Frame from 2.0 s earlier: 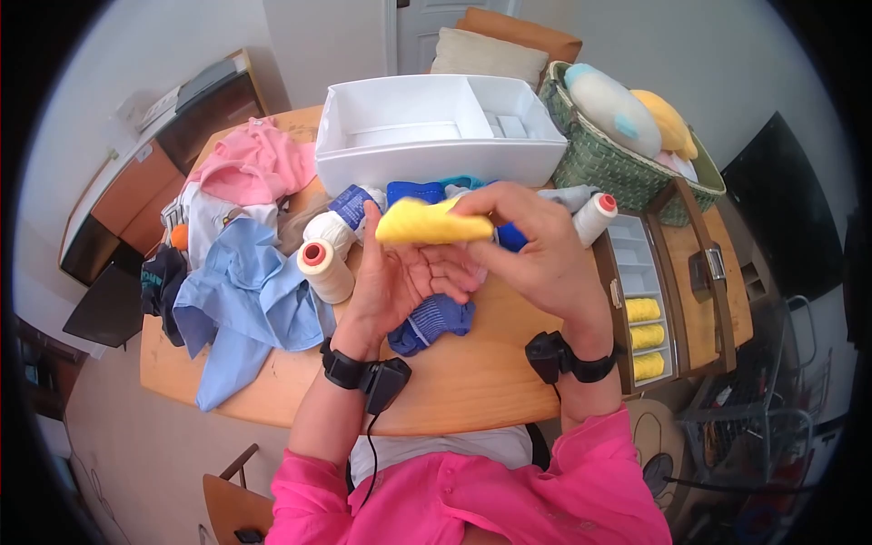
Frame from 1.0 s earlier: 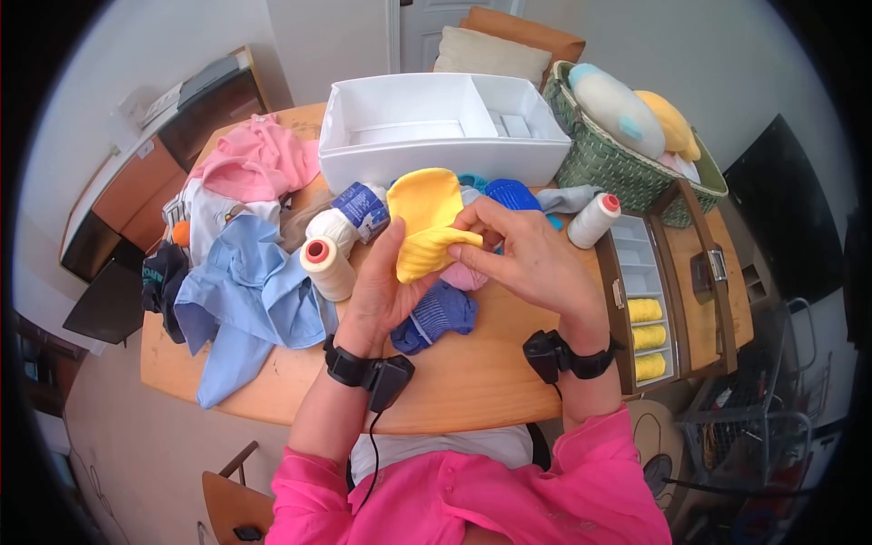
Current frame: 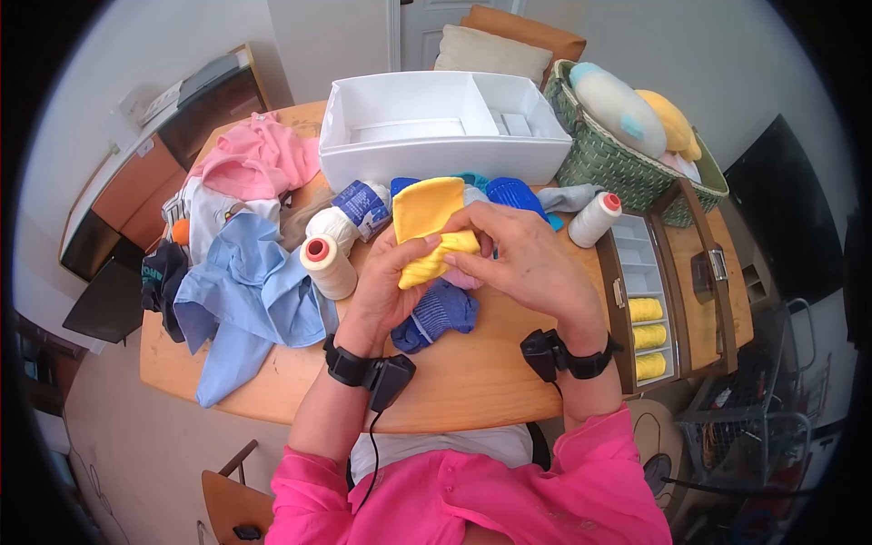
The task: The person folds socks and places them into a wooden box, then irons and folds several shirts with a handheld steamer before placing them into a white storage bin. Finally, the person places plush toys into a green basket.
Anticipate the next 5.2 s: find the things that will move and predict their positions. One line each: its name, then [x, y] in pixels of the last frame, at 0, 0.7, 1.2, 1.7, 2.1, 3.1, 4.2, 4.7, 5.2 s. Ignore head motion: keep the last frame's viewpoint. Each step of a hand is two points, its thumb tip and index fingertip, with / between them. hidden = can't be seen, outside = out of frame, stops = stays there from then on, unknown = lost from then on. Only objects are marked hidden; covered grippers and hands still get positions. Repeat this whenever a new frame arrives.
yellow sock: [432, 232] [425, 225] [438, 228] [424, 221] [414, 216] [436, 213] [440, 218] [458, 244] [631, 280]
left hand: [429, 236]/[441, 211] [376, 204]/[439, 194] [427, 222]/[452, 207] [418, 215]/[443, 200] [398, 207]/[435, 195] [425, 233]/[436, 205] [438, 239]/[448, 208] [456, 258]/[428, 206] [481, 289]/[474, 212]
right hand: [460, 260]/[463, 235] [455, 245]/[457, 226] [458, 238]/[466, 222] [458, 233]/[451, 205] [453, 242]/[441, 213] [456, 223]/[457, 200] [462, 205]/[456, 187] [459, 222]/[452, 216] [562, 260]/[560, 230]

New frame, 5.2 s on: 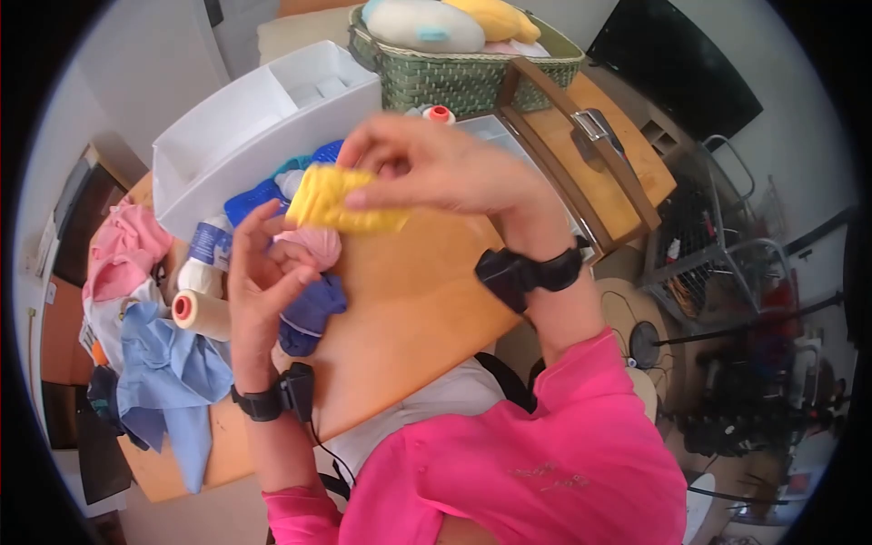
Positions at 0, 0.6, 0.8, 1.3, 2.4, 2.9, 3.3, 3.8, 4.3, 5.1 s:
yellow sock: [343, 200] [512, 172] [510, 176] stops
turquoise grip sock: [372, 205] [372, 205] [372, 205] [372, 205] [372, 205] [372, 205] [372, 205] [365, 211] [362, 206] [278, 232]
left hand: [311, 270]/[276, 201] [280, 251]/[266, 205] [273, 250]/[266, 205] [271, 253]/[266, 206] [273, 252]/[274, 213] [271, 252]/[278, 215] [279, 254]/[284, 219] [325, 279]/[334, 243] [298, 251]/[312, 239] [221, 243]/[220, 223]
right hand: [351, 204]/[351, 173] [522, 170]/[517, 156] [517, 175]/[509, 160] [511, 176]/[502, 165] [523, 165]/[528, 165] [502, 174]/[527, 169] [501, 175]/[520, 164] [353, 234]/[367, 212] [355, 216]/[370, 207] [233, 225]/[240, 174]

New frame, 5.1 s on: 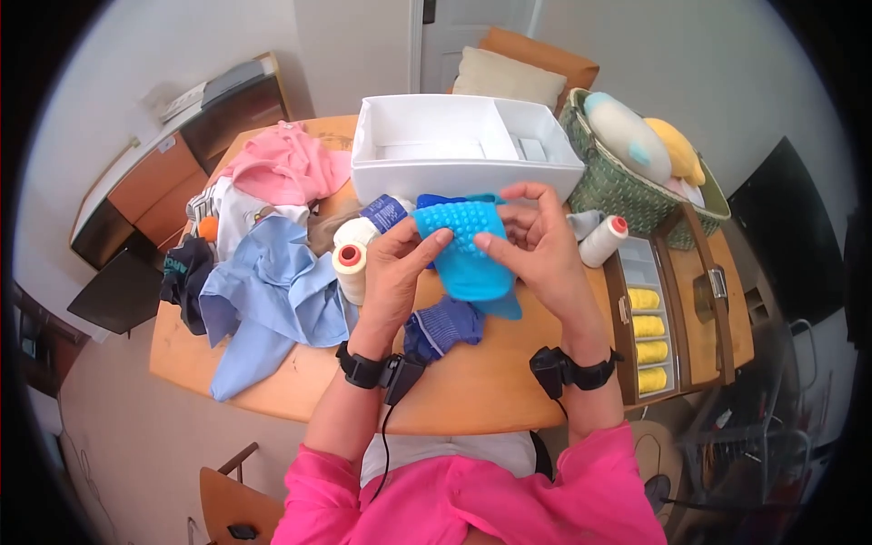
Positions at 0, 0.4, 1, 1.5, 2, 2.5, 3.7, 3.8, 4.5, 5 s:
turquoise grip sock: [469, 249] [473, 226] [522, 204] [520, 218] [533, 213] [524, 222] [508, 228] [508, 226] [502, 210] [505, 192]
left hand: [445, 234]/[449, 217] [440, 209]/[432, 184] [496, 191]/[491, 153] [490, 198]/[489, 180] [513, 207]/[512, 174] [499, 183]/[507, 169] [498, 186]/[498, 162] [501, 190]/[498, 161] [481, 173]/[500, 169] [478, 193]/[494, 163]
right hand: [482, 231]/[497, 195] [492, 222]/[485, 174] [537, 213]/[542, 164] [543, 210]/[549, 193] [559, 193]/[562, 177] [538, 199]/[546, 172] [526, 204]/[534, 162] [526, 205]/[530, 172] [528, 217]/[528, 177] [523, 213]/[526, 168]

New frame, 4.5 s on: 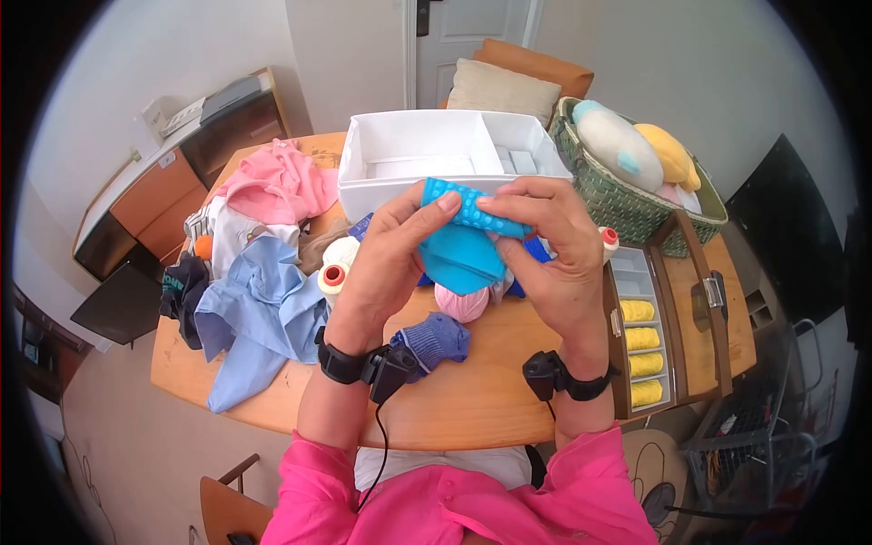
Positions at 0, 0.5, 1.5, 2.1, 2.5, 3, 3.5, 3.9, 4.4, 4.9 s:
turquoise grip sock: [466, 232] [470, 213] [482, 243] [664, 270] [636, 277] [627, 281] stops
left hand: [447, 195]/[470, 188] [444, 215]/[464, 182] [484, 260]/[460, 173] [488, 262]/[478, 171] [476, 250]/[474, 176] [481, 250]/[480, 184] [483, 250]/[488, 192] [482, 251]/[491, 199] [485, 256]/[498, 208] [496, 264]/[508, 228]
right hand: [498, 237]/[493, 197] [491, 233]/[495, 187] [499, 274]/[496, 222] [663, 288]/[672, 260] [646, 289]/[644, 267] [640, 292]/[631, 270] [640, 286]/[630, 271] [623, 292]/[631, 274] [621, 283]/[626, 277] [623, 283]/[622, 276]

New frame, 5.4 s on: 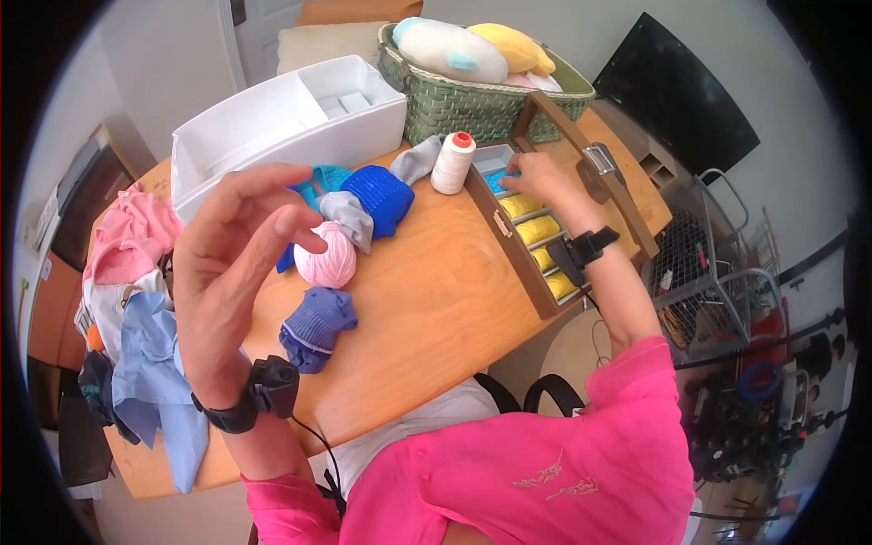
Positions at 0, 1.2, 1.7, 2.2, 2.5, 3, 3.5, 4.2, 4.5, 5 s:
turquoise grip sock: [326, 180] [326, 180] [314, 186] [265, 138] [264, 203] [251, 215] [213, 227] [232, 159] [241, 152] [212, 186]
left hand: [294, 212]/[305, 177] [119, 200]/[143, 167] [116, 197]/[140, 171] [217, 178]/[206, 146] [298, 198]/[269, 141] [185, 164]/[231, 112] [169, 174]/[206, 124] [199, 160]/[242, 138] [218, 158]/[266, 143] [188, 172]/[229, 152]
right hand: [505, 182]/[513, 173] [350, 177]/[359, 163] [316, 172]/[335, 160] [305, 94]/[316, 83] [273, 137]/[282, 121] [333, 123]/[320, 74] [266, 255]/[186, 202] [263, 140]/[295, 160] [266, 144]/[296, 160] [249, 257]/[185, 221]

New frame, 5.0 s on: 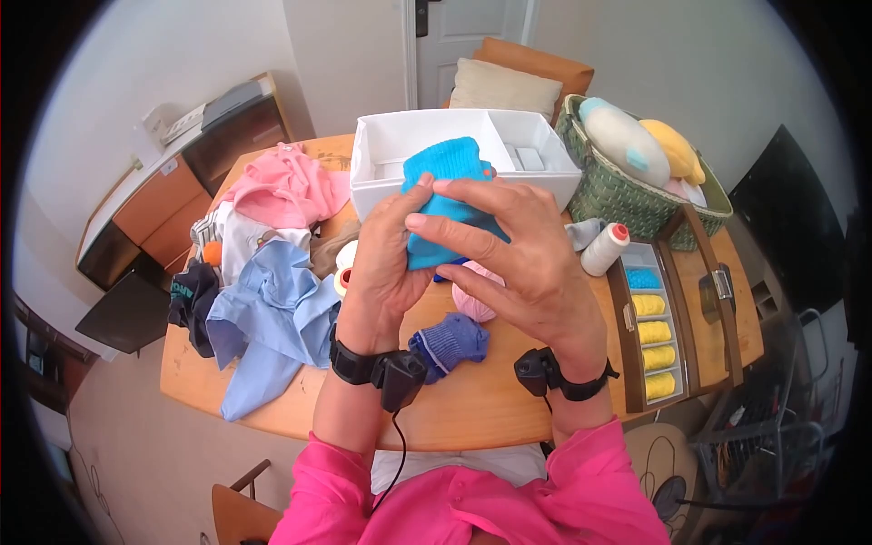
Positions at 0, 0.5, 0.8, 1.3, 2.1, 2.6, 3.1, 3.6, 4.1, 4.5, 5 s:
turquoise grip sock: [447, 202] [444, 198] [442, 186] [475, 178] [459, 185] [469, 182] [477, 179] [477, 181] [496, 174] [495, 176] [488, 187]
left hand: [416, 175]/[451, 174] [421, 176]/[451, 171] [432, 210]/[453, 172] [434, 194]/[475, 166] [437, 192]/[455, 167] [448, 194]/[468, 156] [460, 190]/[480, 164] [449, 185]/[481, 164] [469, 190]/[486, 159] [474, 191]/[483, 161] [475, 192]/[471, 160]
right hand: [455, 273]/[425, 222] [472, 248]/[450, 220] [473, 250]/[451, 225] [478, 238]/[486, 206] [477, 252]/[471, 225] [481, 235]/[481, 204] [494, 229]/[500, 189] [492, 227]/[505, 181] [508, 209]/[527, 175] [513, 206]/[528, 176] [511, 206]/[521, 179]

